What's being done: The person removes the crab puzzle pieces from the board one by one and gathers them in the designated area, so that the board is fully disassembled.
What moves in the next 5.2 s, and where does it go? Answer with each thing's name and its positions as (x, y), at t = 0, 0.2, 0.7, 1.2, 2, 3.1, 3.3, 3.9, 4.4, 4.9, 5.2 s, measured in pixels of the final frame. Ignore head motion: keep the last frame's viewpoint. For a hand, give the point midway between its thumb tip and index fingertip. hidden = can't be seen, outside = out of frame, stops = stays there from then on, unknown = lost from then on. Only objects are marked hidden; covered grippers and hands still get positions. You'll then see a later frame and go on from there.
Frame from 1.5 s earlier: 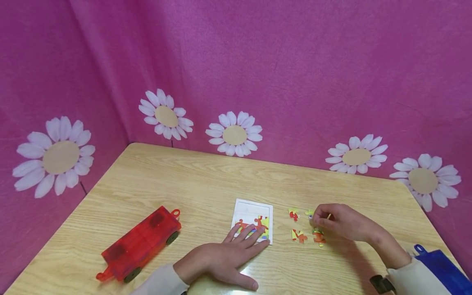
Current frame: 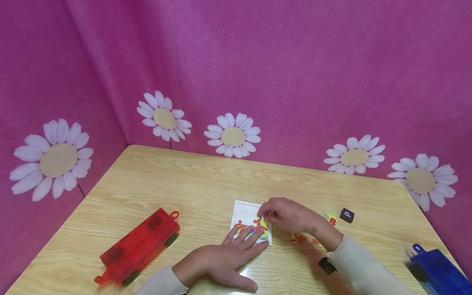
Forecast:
yellow puzzle piece with orange patch: (262, 223) (262, 223) (261, 222) (261, 222) (312, 224) (340, 238) stops
right hand: (265, 215) (265, 215) (262, 214) (262, 212) (309, 214) (333, 226) (330, 225) (288, 213) (249, 223) stops

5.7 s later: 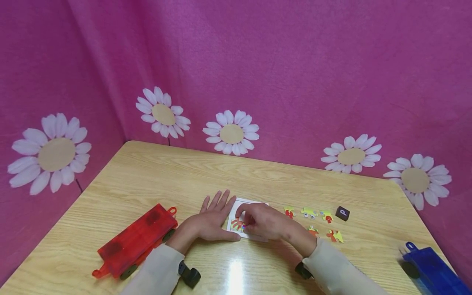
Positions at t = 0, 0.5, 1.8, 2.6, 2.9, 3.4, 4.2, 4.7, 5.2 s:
yellow corner puzzle piece with red crab legs: (237, 225) (237, 224) (256, 226) (296, 257) stops
right hand: (244, 220) (244, 220) (261, 215) (296, 243) (296, 244) (295, 241) (259, 224) (251, 223) (252, 222)

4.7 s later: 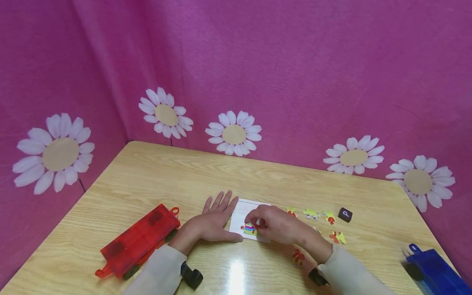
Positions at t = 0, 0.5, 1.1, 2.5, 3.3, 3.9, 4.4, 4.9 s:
rainbow-striped puzzle piece: (249, 229) (249, 229) (249, 229) (321, 256) (323, 260) stops
right hand: (253, 224) (254, 223) (253, 223) (316, 242) (320, 246) (291, 228) (264, 224) (264, 224)

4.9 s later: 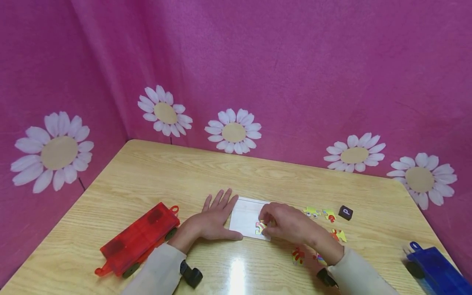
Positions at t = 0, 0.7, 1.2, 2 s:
yellow corner puzzle piece with red stripes: (261, 228) (267, 229) (319, 242) (348, 261)
right hand: (264, 223) (271, 218) (318, 231) (346, 244)

